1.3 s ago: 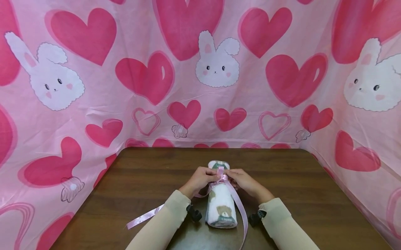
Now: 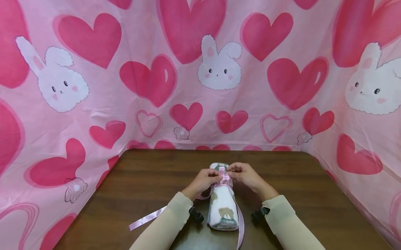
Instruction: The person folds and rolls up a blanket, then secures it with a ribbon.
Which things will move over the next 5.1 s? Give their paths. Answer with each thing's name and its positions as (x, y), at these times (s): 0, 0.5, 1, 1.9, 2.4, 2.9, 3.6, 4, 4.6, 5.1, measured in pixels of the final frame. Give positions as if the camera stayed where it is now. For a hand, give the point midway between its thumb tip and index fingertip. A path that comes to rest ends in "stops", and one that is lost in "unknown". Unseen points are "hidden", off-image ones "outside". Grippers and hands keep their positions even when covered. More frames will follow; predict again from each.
left hand: (223, 179) (223, 179) (224, 179) (224, 179) (224, 180) (224, 180) (221, 179) (217, 180) (210, 180) (206, 180)
right hand: (228, 174) (229, 171) (230, 171) (229, 168) (228, 166) (229, 178) (229, 177) (231, 182) (238, 185) (242, 181)

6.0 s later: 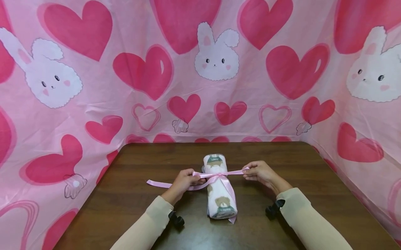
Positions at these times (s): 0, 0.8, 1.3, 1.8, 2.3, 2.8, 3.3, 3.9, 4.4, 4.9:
left hand: (199, 179) (201, 171) (201, 167) (206, 183) (201, 192) (200, 203) (201, 204) (211, 181) stops
right hand: (244, 172) (237, 163) (237, 168) (234, 180) (237, 189) (241, 197) (240, 198) (229, 189) (228, 191) (227, 192)

